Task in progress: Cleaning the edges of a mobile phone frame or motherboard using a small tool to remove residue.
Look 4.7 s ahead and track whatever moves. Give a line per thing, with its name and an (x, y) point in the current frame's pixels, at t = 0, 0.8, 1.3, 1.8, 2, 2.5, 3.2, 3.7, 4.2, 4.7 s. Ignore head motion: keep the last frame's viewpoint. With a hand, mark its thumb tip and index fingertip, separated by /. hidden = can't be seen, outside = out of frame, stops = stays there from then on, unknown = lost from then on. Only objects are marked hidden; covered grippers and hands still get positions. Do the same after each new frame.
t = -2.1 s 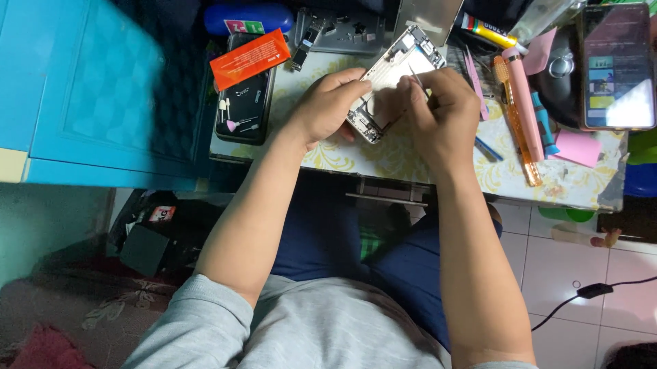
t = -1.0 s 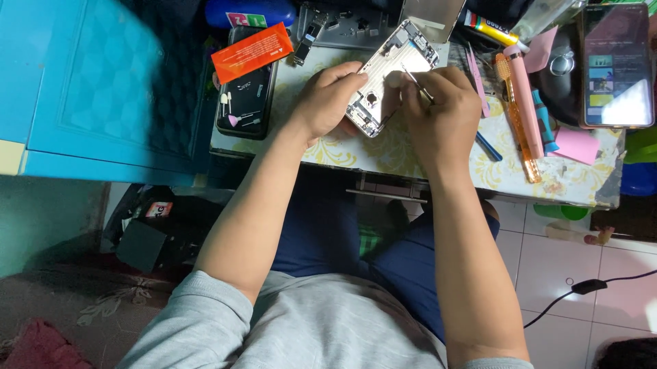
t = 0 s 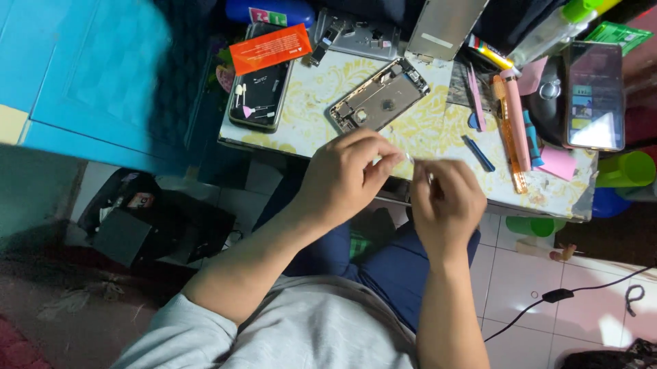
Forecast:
thin metal scraper tool: (421, 167) (396, 179) (398, 91) (417, 93) (448, 116) (444, 181) (416, 111) (409, 112) (421, 91) (378, 111)
left hand: (397, 157)/(397, 153) (361, 160)/(361, 163) (360, 141)/(354, 119) (356, 136)/(358, 90) (376, 116)/(382, 101) (382, 115)/(378, 111) (375, 145)/(380, 109) (381, 148)/(375, 113) (380, 148)/(371, 111) (362, 132)/(351, 71)
right hand: (426, 165)/(419, 164) (402, 180)/(396, 180) (403, 104)/(400, 95) (412, 101)/(411, 92) (441, 121)/(446, 118) (438, 180)/(440, 176) (424, 117)/(428, 115) (415, 114)/(414, 112) (427, 88)/(418, 85) (386, 117)/(376, 109)

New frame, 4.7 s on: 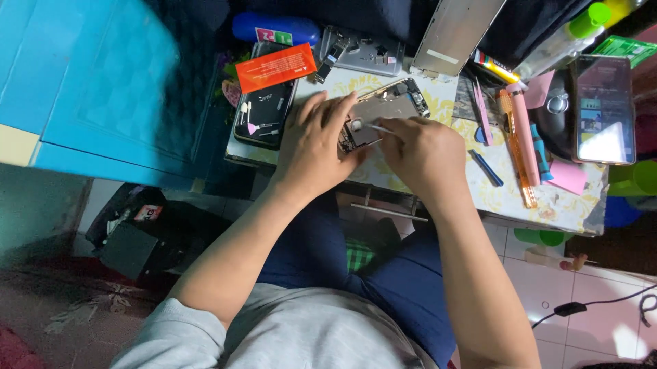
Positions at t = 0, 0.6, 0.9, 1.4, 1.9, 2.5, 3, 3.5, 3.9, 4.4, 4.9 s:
open phone housing frame: (381, 114) (374, 110) (373, 110) (366, 113) (373, 110) stops
thin metal scraper tool: (384, 129) (360, 121) (358, 130) (362, 124) (426, 166) (454, 173) (447, 167) stops
small round metal plate: hidden hidden hidden hidden (416, 149) (432, 147) (427, 146) stops
left hand: (368, 150)/(357, 91) (361, 150)/(340, 81) (357, 155)/(335, 80) (359, 150)/(331, 80) (372, 146)/(366, 113) (423, 192)/(430, 147) (413, 208)/(425, 149) (415, 198)/(424, 147) stops
right hand: (392, 135)/(382, 127) (366, 132)/(365, 120) (360, 134)/(364, 127) (373, 124)/(378, 122) (423, 163)/(427, 145) (458, 178)/(453, 173) (458, 171)/(456, 171) (454, 169)/(452, 171) stops

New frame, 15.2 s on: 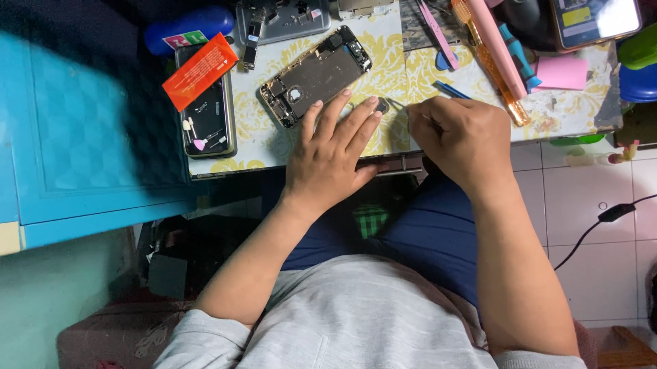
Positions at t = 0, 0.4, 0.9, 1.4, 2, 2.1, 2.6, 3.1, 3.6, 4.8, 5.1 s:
thin metal scraper tool: (410, 110) (409, 113) (410, 112) (411, 113) (413, 114) (412, 113) (417, 109) (398, 192) (449, 116) (413, 59) (413, 59)
pink pen-shaped rotary tool: (499, 46) (499, 46) (499, 46) (499, 46) (499, 46) (499, 46) (499, 46) (499, 46) (499, 46) (482, 32) (452, 136)
left hand: (379, 167)/(381, 112) (380, 163)/(383, 110) (383, 159)/(380, 112) (391, 162)/(375, 114) (394, 158)/(383, 111) (392, 158)/(381, 113) (386, 155)/(381, 114) (386, 197)/(376, 196) (306, 153)/(318, 162) (354, 212)/(360, 219) (345, 234)/(356, 178)
right hand: (427, 116)/(422, 115) (427, 118)/(424, 118) (427, 119)/(422, 118) (426, 120)/(425, 120) (422, 117)/(419, 117) (423, 115)/(422, 116) (424, 115)/(430, 113) (397, 197)/(407, 200) (436, 116)/(435, 117) (495, 55)/(506, 52) (487, 169)/(462, 175)

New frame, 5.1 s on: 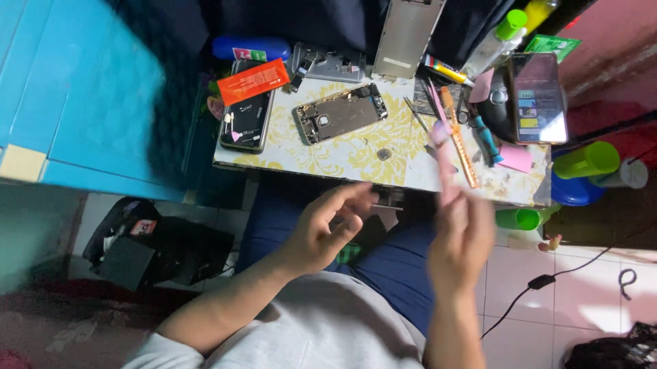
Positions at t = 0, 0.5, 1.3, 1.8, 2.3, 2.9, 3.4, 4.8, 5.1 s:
pink pen-shaped rotary tool: (447, 174) (365, 256) (466, 279) (286, 245) (197, 219) (276, 229) (203, 210) (177, 194) (184, 194)
left hand: (363, 223)/(372, 189) (358, 210)/(377, 237) (486, 144)/(486, 88) (284, 194)/(296, 209) (193, 168)/(213, 183) (287, 234)/(277, 232) (229, 211)/(225, 228) (211, 191)/(215, 194) (215, 193)/(222, 188)
right hand: (466, 203)/(446, 206) (377, 267)/(358, 286) (460, 288)/(446, 265) (297, 306)/(292, 276) (227, 282)/(219, 265) (286, 214)/(306, 233) (199, 193)/(232, 204) (257, 122)/(257, 115) (259, 120)/(256, 118)

